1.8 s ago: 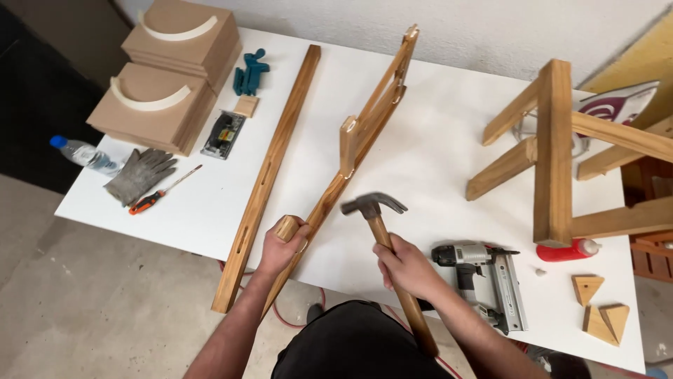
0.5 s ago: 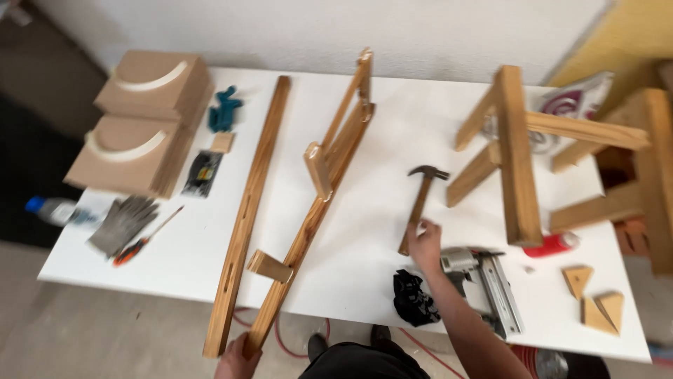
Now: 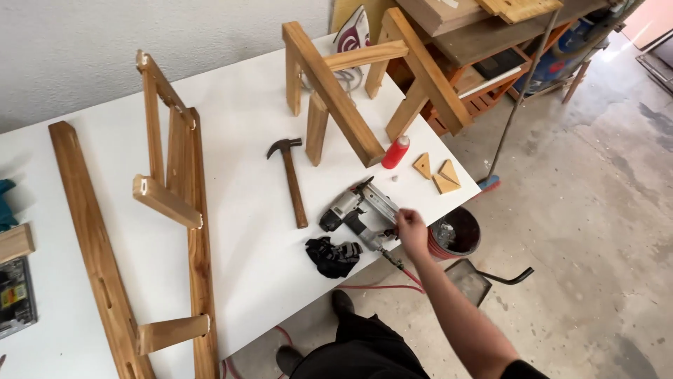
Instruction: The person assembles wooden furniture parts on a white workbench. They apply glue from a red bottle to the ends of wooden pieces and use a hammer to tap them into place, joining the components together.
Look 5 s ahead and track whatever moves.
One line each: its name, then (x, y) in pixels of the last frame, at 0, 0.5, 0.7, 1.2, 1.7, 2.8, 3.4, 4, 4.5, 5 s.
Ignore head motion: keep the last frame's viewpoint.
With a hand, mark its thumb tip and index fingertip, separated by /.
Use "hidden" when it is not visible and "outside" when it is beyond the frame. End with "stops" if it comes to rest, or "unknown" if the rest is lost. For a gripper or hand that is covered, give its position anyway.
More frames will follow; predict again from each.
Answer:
red glue bottle: (395, 153) (395, 148) (393, 172) (304, 202) (250, 174) (127, 296) (159, 293) (164, 288) (162, 278) (163, 293)
right hand: (395, 215)/(397, 215) (383, 154)/(396, 142) (388, 169)/(383, 174) (314, 203)/(315, 177) (246, 181)/(238, 120) (124, 292)/(129, 264) (152, 287)/(166, 268) (156, 279)/(171, 265) (153, 269)/(173, 253) (160, 291)/(171, 272)

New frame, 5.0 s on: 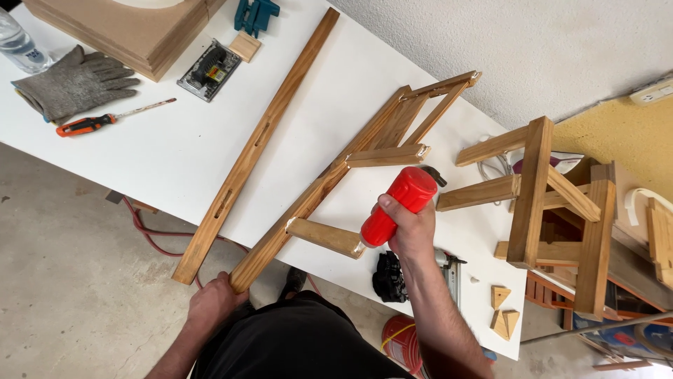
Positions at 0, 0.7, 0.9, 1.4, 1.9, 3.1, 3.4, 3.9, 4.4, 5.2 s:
red glue bottle: (397, 207) (404, 208) (405, 207) (409, 203) (401, 203) (366, 175) (353, 163) (341, 154) (343, 147) (345, 139)
wooden chair-back frame with crosspieces: (341, 166) (342, 166) (342, 166) (341, 165) (341, 164) (358, 139) (362, 136) (357, 143) (351, 152) (348, 155)
left hand: (251, 292)/(224, 287) (251, 290)/(225, 286) (251, 290)/(225, 286) (254, 287)/(225, 285) (220, 294)/(256, 279) (243, 292)/(234, 291) stops
right hand: (382, 200)/(395, 196) (390, 198)/(402, 197) (391, 196)/(403, 195) (398, 190)/(410, 190) (390, 190)/(402, 190) (362, 161)/(368, 160) (346, 147)/(353, 150) (334, 138)/(345, 136) (334, 130)/(345, 130) (335, 120)/(348, 121)

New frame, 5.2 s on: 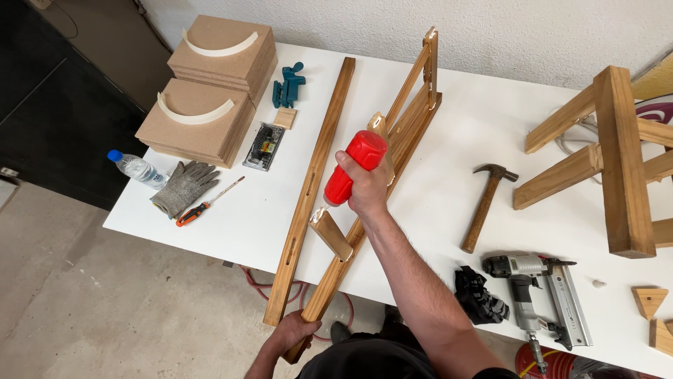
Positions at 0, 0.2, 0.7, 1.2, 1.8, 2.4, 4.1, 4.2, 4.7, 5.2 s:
red glue bottle: (354, 168) (355, 169) (349, 174) (341, 179) (341, 179) (352, 185) (620, 264) (629, 253) (635, 248) (607, 244)
left hand: (321, 325)/(314, 326) (321, 324)/(314, 325) (321, 324)/(313, 325) (321, 324)/(313, 325) (321, 324)/(314, 325) (321, 324)/(315, 328) (325, 317)/(312, 308) (323, 316)/(312, 311) (298, 279)/(276, 281) (300, 279)/(292, 271)
right hand: (338, 156)/(354, 153) (338, 158)/(356, 150) (332, 162)/(348, 153) (324, 169)/(337, 167) (324, 169)/(337, 164) (338, 176)/(349, 168) (625, 246)/(613, 239) (620, 238)/(607, 231) (622, 256)/(613, 241) (549, 307)/(527, 313)

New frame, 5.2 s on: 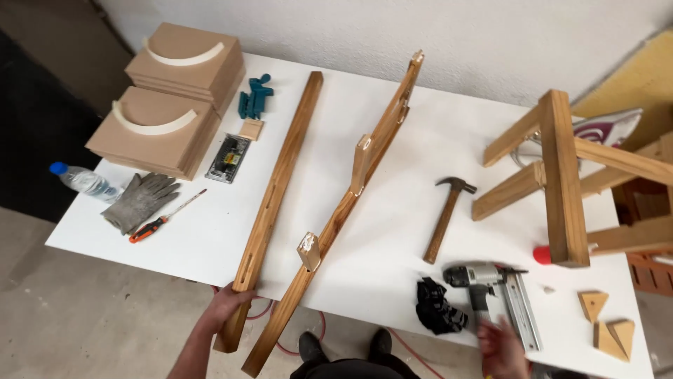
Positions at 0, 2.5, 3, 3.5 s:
wooden chair-back frame with crosspieces: (354, 194) (354, 194) (354, 195) (391, 207)
long wooden rail with mortise slots: (272, 197) (240, 186) (275, 219) (314, 230)
left hand: (255, 295)/(249, 287) (214, 339)/(206, 328) (237, 335)/(241, 322) (305, 338)/(307, 336)
right hand: (501, 315)/(482, 321) (340, 289)/(343, 301) (272, 310)/(273, 310) (360, 349)/(356, 347)

